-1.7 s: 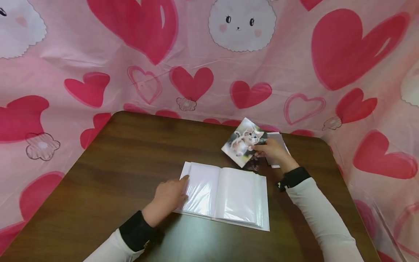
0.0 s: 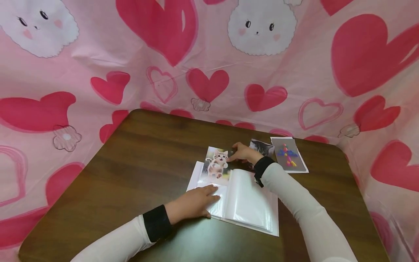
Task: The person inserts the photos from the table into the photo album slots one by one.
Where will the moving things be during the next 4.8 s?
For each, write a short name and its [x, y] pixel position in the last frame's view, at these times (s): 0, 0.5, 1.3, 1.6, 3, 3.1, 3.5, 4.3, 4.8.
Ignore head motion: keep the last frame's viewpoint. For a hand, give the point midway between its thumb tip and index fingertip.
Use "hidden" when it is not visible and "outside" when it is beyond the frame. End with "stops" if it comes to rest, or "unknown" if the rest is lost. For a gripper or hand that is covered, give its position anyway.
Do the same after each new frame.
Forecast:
cream kitten photo: [217, 165] [212, 177] [206, 188] stops
left hand: [212, 207] [211, 210] [211, 206] [207, 205] [248, 212] stops
right hand: [226, 155] [219, 160] [229, 160] [266, 152] [269, 154] [266, 155] [261, 161] [266, 158] [266, 158]

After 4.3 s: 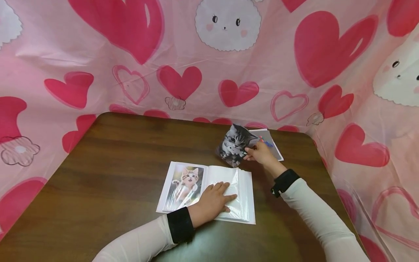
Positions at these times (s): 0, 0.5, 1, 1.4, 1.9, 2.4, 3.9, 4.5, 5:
black-and-white kitten photo: [236, 146] [234, 146] [232, 144] [231, 144] [225, 154] [228, 151] [226, 150] [226, 151] [224, 159]
right hand: [243, 151] [243, 151] [240, 150] [237, 153] [233, 160] [235, 161] [231, 157] stops

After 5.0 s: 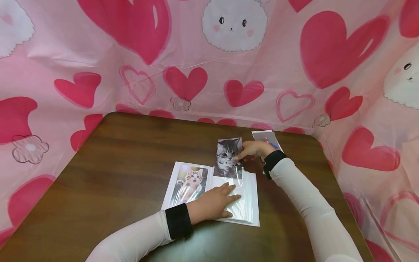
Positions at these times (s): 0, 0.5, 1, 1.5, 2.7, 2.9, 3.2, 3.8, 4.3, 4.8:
white photo album: [211, 192] [211, 192] [211, 192] [211, 192] [210, 193] [210, 194] [209, 193] [212, 193] [223, 196] [225, 195]
black-and-white kitten photo: [229, 159] [228, 165] [227, 184] [227, 190] [224, 181] [202, 184] hidden hidden hidden hidden
colorful toy photo: [267, 142] [267, 142] [267, 142] [267, 142] [266, 148] [266, 149] [264, 149] [262, 149] [264, 146] [260, 131]
left hand: [234, 208] [230, 216] [232, 215] [234, 215] [220, 196] [193, 183] [167, 189] [174, 197] [186, 197] [198, 194]
right hand: [234, 156] [231, 147] [231, 164] [230, 174] [271, 151] [275, 152] [275, 153] [272, 150] [275, 145] [266, 133]

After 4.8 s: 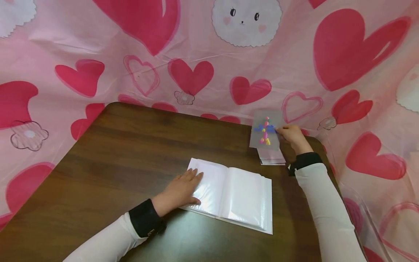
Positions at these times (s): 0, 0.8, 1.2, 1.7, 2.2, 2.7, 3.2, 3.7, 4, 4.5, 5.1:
colorful toy photo: [265, 130] [220, 140] [221, 141] [218, 140] [217, 143] [219, 154] [216, 160] [217, 161] [213, 171] [211, 184] [214, 185]
left hand: [199, 191] [210, 199] [210, 198] [210, 197] [211, 198] [211, 198] [212, 197] [211, 210] [208, 211] [209, 211] [209, 207]
right hand: [271, 132] [225, 148] [223, 151] [222, 149] [221, 151] [224, 158] [223, 159] [223, 143] [219, 149] [218, 159] [219, 160]

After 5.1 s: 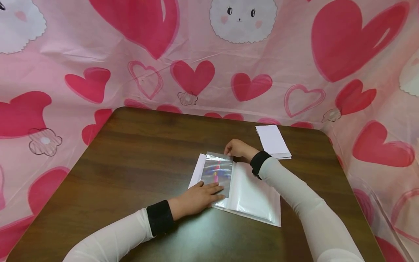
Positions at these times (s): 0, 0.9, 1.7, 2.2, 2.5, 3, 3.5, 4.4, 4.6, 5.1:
white photo album: [233, 188] [233, 188] [228, 189] [219, 188] [210, 185] stops
colorful toy photo: [217, 174] [214, 179] [191, 176] stops
grey photo with white figure: [273, 141] [273, 141] [273, 141] [273, 140] [273, 140] [260, 127] [241, 137] [237, 146] stops
left hand: [216, 203] [216, 204] [212, 205] [202, 203] [196, 198] [229, 197] stops
right hand: [224, 157] [218, 166] [232, 150] [261, 144] [263, 140] [262, 125] [244, 147] [243, 153] [241, 156] [244, 152]

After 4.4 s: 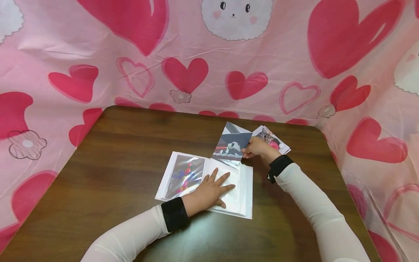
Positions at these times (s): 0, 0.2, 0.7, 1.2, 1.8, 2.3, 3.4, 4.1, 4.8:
grey photo with white figure: [232, 145] [230, 147] [232, 145] [230, 146] [230, 145] [230, 145] [224, 167] [225, 179] [224, 183]
left hand: [228, 198] [228, 198] [229, 198] [228, 197] [227, 197] [227, 197] [226, 209] [230, 208] [227, 205]
right hand: [239, 152] [237, 156] [239, 151] [238, 152] [234, 154] [237, 153] [230, 149] [228, 161] [228, 165]

